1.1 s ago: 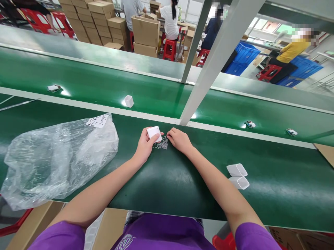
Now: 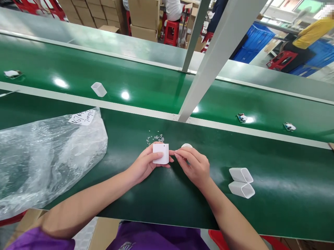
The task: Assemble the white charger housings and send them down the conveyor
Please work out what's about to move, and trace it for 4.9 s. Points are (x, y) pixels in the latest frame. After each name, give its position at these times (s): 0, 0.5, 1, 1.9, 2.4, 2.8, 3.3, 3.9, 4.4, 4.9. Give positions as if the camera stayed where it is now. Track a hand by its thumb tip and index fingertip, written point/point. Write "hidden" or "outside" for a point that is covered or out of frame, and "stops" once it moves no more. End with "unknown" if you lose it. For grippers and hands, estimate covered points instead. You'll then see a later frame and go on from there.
white charger housing: (161, 153) (160, 152) (162, 154) (168, 156) (168, 157) (165, 154) (166, 161) (163, 162) (164, 161) (152, 162)
left hand: (164, 152)/(164, 146) (164, 152)/(163, 145) (167, 156)/(163, 147) (170, 163)/(170, 148) (171, 166)/(170, 151) (170, 165)/(166, 148) (166, 157)/(169, 150) (168, 159)/(168, 157) (168, 157)/(168, 155) (161, 147)/(160, 148)
right hand: (178, 153)/(174, 154) (179, 151)/(173, 151) (179, 151)/(174, 153) (178, 157)/(173, 156) (178, 157)/(175, 156) (175, 161)/(169, 151) (171, 158)/(167, 154) (168, 162)/(166, 160) (170, 158)/(166, 159) (159, 171)/(158, 158)

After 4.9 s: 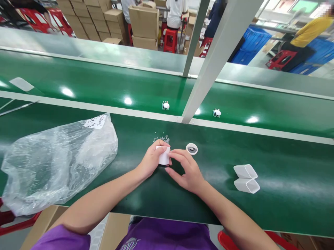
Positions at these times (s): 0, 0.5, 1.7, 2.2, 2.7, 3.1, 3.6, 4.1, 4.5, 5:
white charger housing: (163, 155) (163, 109) (122, 97) stops
white charger housing: (245, 172) (245, 172) (212, 166) (150, 133) (150, 132) (165, 149) (172, 155) (170, 154) (175, 153) (174, 155)
left hand: (168, 145)/(167, 147) (151, 129)/(160, 131) (178, 161)/(179, 152) (157, 133)/(152, 127) (159, 133)/(152, 126) (172, 151)/(171, 141) (177, 158)/(175, 150) (173, 155)/(173, 147) (177, 158)/(174, 152) (180, 164)/(173, 153)
right hand: (167, 167)/(166, 154) (166, 112)/(165, 102) (215, 164)/(210, 151) (174, 137)/(169, 135) (163, 132)/(162, 135) (176, 141)/(174, 143) (184, 149)/(179, 150) (181, 153)/(177, 155) (184, 151)/(179, 152) (184, 153)/(178, 152)

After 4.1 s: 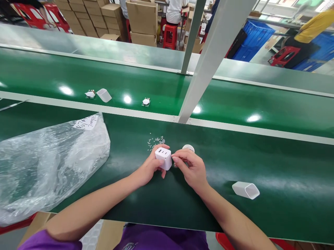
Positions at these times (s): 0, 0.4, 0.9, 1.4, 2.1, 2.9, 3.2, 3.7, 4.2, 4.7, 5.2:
white charger housing: (163, 158) (169, 157) (167, 159) (167, 160) (165, 156) (167, 157) (167, 156) (166, 155) (166, 155) (159, 151) (157, 152)
left hand: (166, 159)/(168, 149) (171, 162)/(168, 155) (175, 168)/(167, 156) (173, 167)/(167, 157) (171, 163)/(165, 157) (169, 160)/(170, 146) (170, 161)/(170, 144) (171, 162)/(170, 144) (171, 162)/(170, 144) (161, 151)/(165, 141) (160, 151)/(166, 143)
right hand: (174, 157)/(171, 159) (179, 155)/(173, 156) (178, 158)/(171, 156) (176, 158)/(172, 158) (176, 160)/(169, 153) (175, 154)/(170, 153) (176, 154)/(172, 153) (175, 153)/(171, 153) (175, 153)/(170, 152) (168, 163)/(163, 148) (168, 167)/(162, 152)

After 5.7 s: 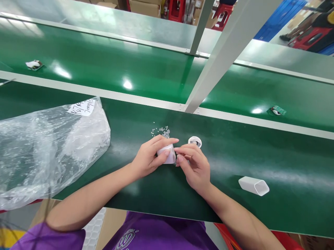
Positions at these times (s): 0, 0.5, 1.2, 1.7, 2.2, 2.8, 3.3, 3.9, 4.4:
white charger housing: (167, 154) (170, 159) (169, 158) (169, 154) (168, 155) (171, 158) (171, 159) (171, 162) (171, 164)
round white cap with dark center: (195, 142) (195, 142) (195, 142) (195, 142) (195, 143) (194, 155) (190, 156) (187, 161) (191, 157)
left hand: (169, 148)/(178, 141) (173, 158)/(183, 148) (172, 158)/(180, 150) (171, 155)/(178, 151) (169, 145)/(177, 145) (175, 156)/(175, 149) (175, 158)/(176, 152) (173, 162)/(178, 158) (176, 162)/(176, 155)
right hand: (179, 156)/(173, 150) (175, 159)/(177, 157) (175, 158)/(175, 159) (174, 157)/(173, 159) (190, 141)/(195, 139) (189, 151)/(192, 145) (186, 153)/(187, 148) (182, 157)/(181, 154) (189, 153)/(189, 149)

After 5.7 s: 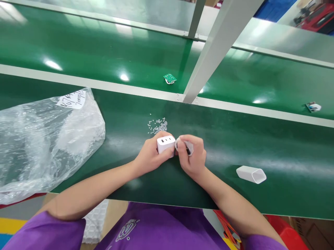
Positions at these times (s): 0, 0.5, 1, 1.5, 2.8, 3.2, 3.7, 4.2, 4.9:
white charger housing: (166, 145) hidden (118, 120) (48, 41) stops
white charger housing: (251, 174) (251, 174) (251, 174) hidden (139, 114) (143, 115) (158, 122) (160, 138) (170, 138)
round white cap with dark center: (184, 146) (190, 131) stops
left hand: (172, 147)/(172, 141) (167, 140)/(166, 132) (139, 110)/(150, 113) (139, 108)/(147, 109) (133, 106)/(139, 105) (137, 109)/(142, 107) (158, 124)/(156, 111) (173, 149)/(167, 136) (173, 146)/(170, 132)
right hand: (180, 142)/(179, 137) (187, 130)/(183, 126) (157, 105)/(151, 101) (162, 65)/(159, 56) (169, 115)/(163, 114) (164, 118)/(162, 121) (170, 119)/(168, 121) (172, 145)/(171, 145) (181, 138)/(178, 138)

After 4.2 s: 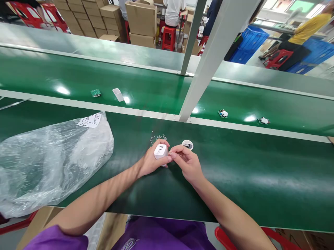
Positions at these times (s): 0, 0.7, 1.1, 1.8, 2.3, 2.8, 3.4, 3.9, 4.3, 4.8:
white charger housing: (161, 151) (171, 150) (170, 151) (167, 152) (169, 154) (168, 154) (169, 154) (168, 154) (164, 147) (160, 148)
left hand: (173, 157)/(167, 147) (172, 155)/(170, 144) (175, 159)/(166, 148) (173, 159)/(163, 149) (174, 162)/(164, 150) (174, 161)/(164, 150) (174, 161)/(164, 150) (174, 161)/(163, 150) (168, 153)/(164, 141) (163, 148)/(166, 140)
right hand: (172, 152)/(171, 154) (179, 147)/(176, 148) (179, 148)/(176, 148) (176, 154)/(172, 148) (179, 151)/(176, 151) (179, 150)/(176, 151) (179, 150)/(176, 151) (178, 152)/(174, 149) (175, 154)/(170, 144) (172, 158)/(165, 148)

